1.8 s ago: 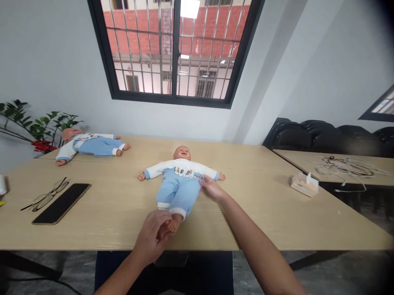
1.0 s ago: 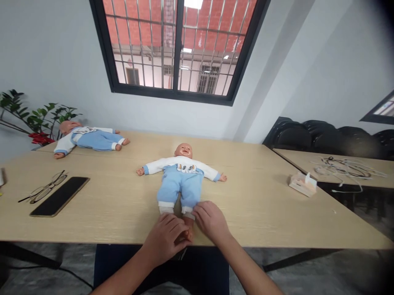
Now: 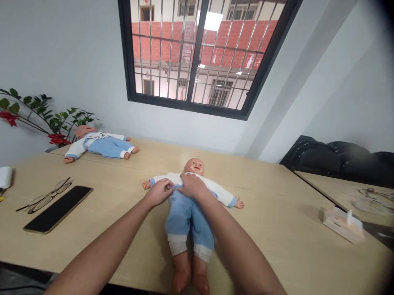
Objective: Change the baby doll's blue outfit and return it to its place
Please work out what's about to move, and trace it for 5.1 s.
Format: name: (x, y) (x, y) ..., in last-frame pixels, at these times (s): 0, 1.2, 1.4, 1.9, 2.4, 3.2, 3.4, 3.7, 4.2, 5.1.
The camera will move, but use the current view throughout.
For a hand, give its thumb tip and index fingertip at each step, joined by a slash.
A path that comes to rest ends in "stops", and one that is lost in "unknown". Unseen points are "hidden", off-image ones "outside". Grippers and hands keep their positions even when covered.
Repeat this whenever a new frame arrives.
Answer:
left hand: (175, 186)/(174, 185) (171, 180)/(169, 176) (170, 179)/(168, 176) (169, 181)/(170, 177) (168, 183)/(169, 179) (172, 180)/(168, 190) (175, 191)/(174, 183) (170, 184)/(177, 176) (170, 187)/(178, 181) (169, 183)/(176, 180)
right hand: (179, 186)/(181, 177) (184, 183)/(182, 175) (185, 181)/(183, 180) (183, 171)/(180, 172) (170, 174)/(162, 166) (177, 173)/(169, 171) unknown

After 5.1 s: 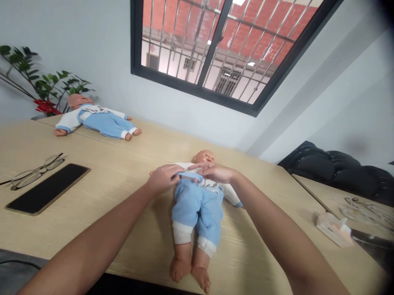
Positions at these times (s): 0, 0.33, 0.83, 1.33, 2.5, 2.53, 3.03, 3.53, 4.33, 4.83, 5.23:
baby doll in blue and white outfit: (198, 193) (199, 194) (198, 195) (199, 193) (197, 195) (197, 195) (199, 198) (199, 200) stops
left hand: (177, 175)/(185, 173) (180, 177)/(184, 169) (178, 176)/(179, 174) (177, 176)/(175, 178) (180, 176)/(174, 163) (180, 176)/(174, 163) (178, 182)/(180, 173) (169, 176)/(172, 171) (166, 185)/(158, 188) (188, 178)/(192, 173) (195, 176)/(196, 175)
right hand: (197, 174)/(188, 170) (197, 171)/(192, 170) (187, 163)/(185, 164) (179, 162)/(171, 152) (178, 162)/(179, 165) (178, 162)/(180, 165) (187, 160)/(190, 162) (197, 161)/(199, 169) (221, 193)/(218, 193) (223, 200)/(222, 202) (223, 201)/(220, 204)

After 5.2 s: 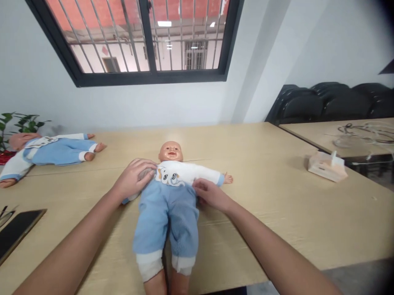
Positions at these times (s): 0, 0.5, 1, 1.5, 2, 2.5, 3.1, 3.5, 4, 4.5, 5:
left hand: (155, 172)/(159, 169) (185, 188)/(184, 184) (182, 180)/(182, 180) (179, 178)/(187, 174) (183, 180)/(187, 180) (184, 178)/(186, 173) (179, 178)/(183, 174) (178, 176)/(182, 174) (177, 175)/(179, 172) (180, 173)/(182, 169) (180, 175)/(182, 169)
right hand: (192, 186)/(194, 189) (194, 184)/(197, 193) (194, 183)/(193, 183) (193, 189)/(192, 186) (190, 188)/(191, 180) (196, 182)/(191, 179) (225, 180)/(225, 169) (193, 174)/(187, 166) (191, 174)/(193, 181) (183, 184)/(188, 181) (189, 178)/(187, 180)

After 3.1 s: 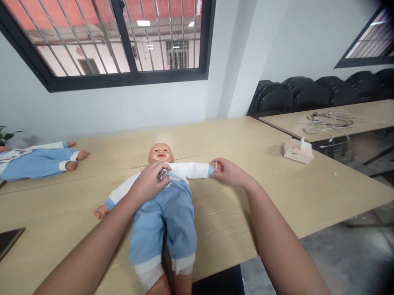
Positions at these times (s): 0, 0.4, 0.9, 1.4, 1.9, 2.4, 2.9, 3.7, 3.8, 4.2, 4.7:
left hand: (166, 175)/(170, 171) (165, 173)/(168, 171) (165, 173)/(166, 169) (166, 171)/(168, 167) (167, 172)/(168, 167) (166, 174)/(168, 166) (167, 177)/(169, 177) (178, 197)/(178, 189) (179, 197)/(177, 190) (172, 198)/(174, 190) (174, 207)/(179, 203)
right hand: (211, 173)/(211, 162) (180, 170)/(174, 163) (177, 170)/(180, 177) (171, 181)/(175, 178) (176, 175)/(174, 176) (175, 174)/(176, 180) (175, 173)/(178, 180) (183, 180)/(189, 186) (182, 178)/(188, 185) (190, 183)/(197, 192) (194, 172)/(196, 180)

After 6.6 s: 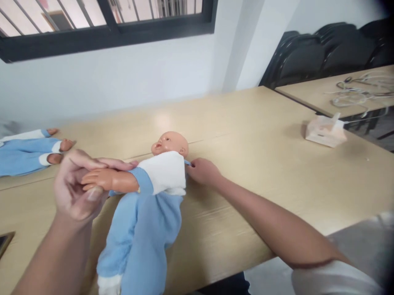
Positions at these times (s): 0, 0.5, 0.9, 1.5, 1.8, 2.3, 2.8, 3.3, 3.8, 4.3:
baby doll in blue and white outfit: (152, 205) (151, 208) (151, 208) (155, 212) (167, 194) (158, 214) (151, 227) (153, 225) (149, 237) (155, 225)
left hand: (103, 184)/(97, 168) (114, 193)/(106, 175) (113, 183)/(103, 171) (230, 242)/(235, 237) (134, 252)/(139, 248) (131, 282)/(130, 274) outside outside outside outside
right hand: (184, 166)/(193, 176) (174, 177)/(176, 181) (175, 181)/(171, 180) (193, 180)/(183, 170) (198, 164)/(190, 153) outside outside outside outside outside

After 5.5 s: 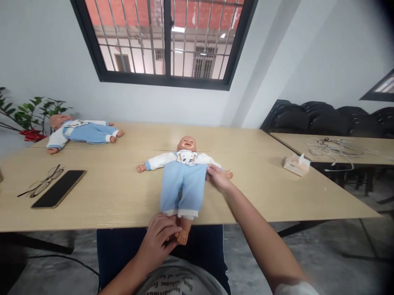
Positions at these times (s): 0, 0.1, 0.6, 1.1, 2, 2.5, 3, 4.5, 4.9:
baby doll in blue and white outfit: (184, 174) (185, 173) (188, 170) (188, 171) (188, 171) (188, 170) (187, 168) (184, 159) (189, 154)
left hand: (177, 235)/(180, 229) (178, 233)/(181, 226) (183, 226)/(184, 220) (166, 171)/(168, 168) (167, 170)/(169, 169) (167, 166)/(170, 166) (171, 161)/(169, 160) (165, 166)/(163, 170) (163, 170)/(162, 173)
right hand: (205, 167)/(205, 170) (205, 165)/(204, 168) (205, 170)/(208, 170) (208, 172)/(210, 174) (207, 175)/(205, 176) (211, 170)/(208, 172) (205, 164)/(205, 165) (174, 196)/(166, 189) (173, 174)/(171, 172)

